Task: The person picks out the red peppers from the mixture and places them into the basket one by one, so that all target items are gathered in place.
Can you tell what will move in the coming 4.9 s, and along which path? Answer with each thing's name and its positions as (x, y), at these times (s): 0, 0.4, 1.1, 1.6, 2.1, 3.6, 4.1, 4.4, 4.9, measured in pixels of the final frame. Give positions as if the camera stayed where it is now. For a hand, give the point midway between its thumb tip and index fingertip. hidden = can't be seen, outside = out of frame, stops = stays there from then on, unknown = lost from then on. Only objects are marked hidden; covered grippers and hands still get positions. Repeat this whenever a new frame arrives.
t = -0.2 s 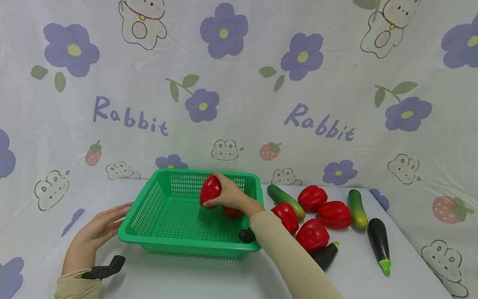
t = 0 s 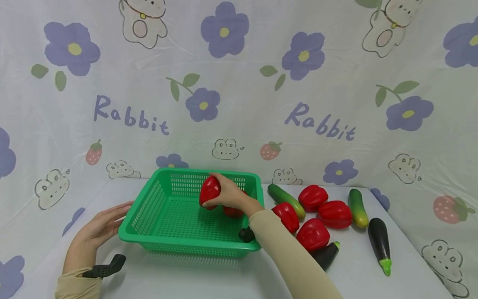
red bell pepper: (211, 192) (210, 193) (210, 195) (209, 195) (212, 198) (213, 202) stops

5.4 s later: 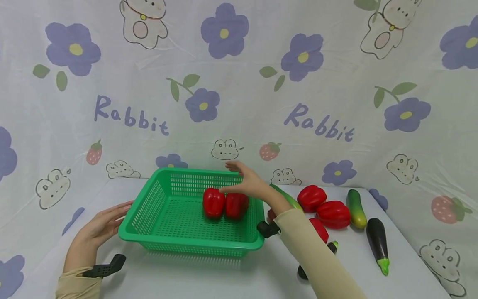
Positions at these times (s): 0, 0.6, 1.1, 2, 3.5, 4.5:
right hand: (228, 174) (245, 175) (261, 180) (276, 196) (281, 206) (281, 199)

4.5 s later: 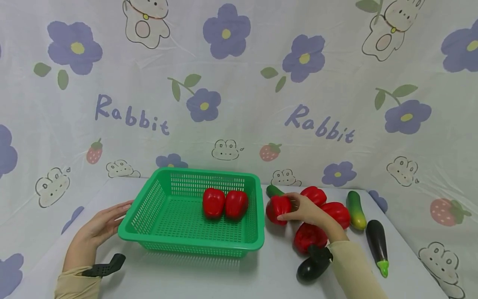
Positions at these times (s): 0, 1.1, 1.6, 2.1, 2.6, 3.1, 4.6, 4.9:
red bell pepper: (279, 210) (276, 186) (266, 179) (253, 173) (243, 170) (232, 169) (203, 178) (199, 181)
right hand: (281, 200) (278, 180) (269, 174) (257, 169) (248, 167) (238, 166) (210, 174) (206, 176)

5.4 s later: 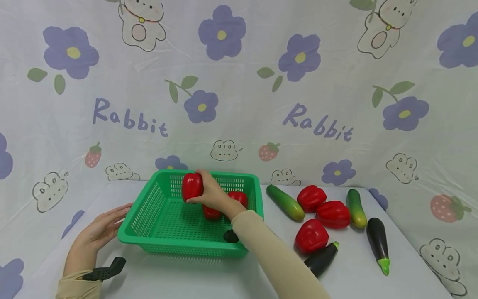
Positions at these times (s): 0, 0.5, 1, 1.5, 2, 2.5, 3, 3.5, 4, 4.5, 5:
red bell pepper: (193, 188) (191, 191) (190, 194) (190, 196) (189, 197) (189, 199) stops
right hand: (200, 182) (199, 184) (198, 188) (198, 189) (197, 190) (197, 192) (199, 195) (200, 193) (199, 188) (201, 179) (213, 169)

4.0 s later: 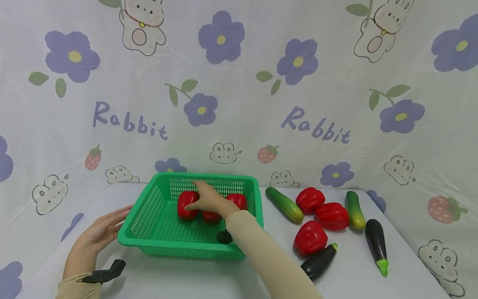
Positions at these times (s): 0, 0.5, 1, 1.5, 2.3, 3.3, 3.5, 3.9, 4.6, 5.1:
right hand: (198, 190) (200, 181) (212, 171) (229, 167) (264, 167) (298, 178) (303, 182) (307, 188) (308, 192) (308, 192)

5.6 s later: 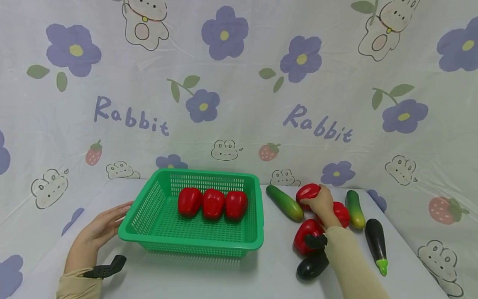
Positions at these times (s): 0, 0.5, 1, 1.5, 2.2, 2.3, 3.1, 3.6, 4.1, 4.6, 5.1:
red bell pepper: (309, 196) (309, 190) (301, 181) (289, 173) (267, 171) (264, 171) (245, 185) (239, 202) (237, 210) (235, 217) (234, 223)
right hand: (309, 189) (310, 184) (302, 176) (291, 169) (271, 167) (268, 167) (249, 179) (243, 192) (241, 200) (239, 206) (238, 211)

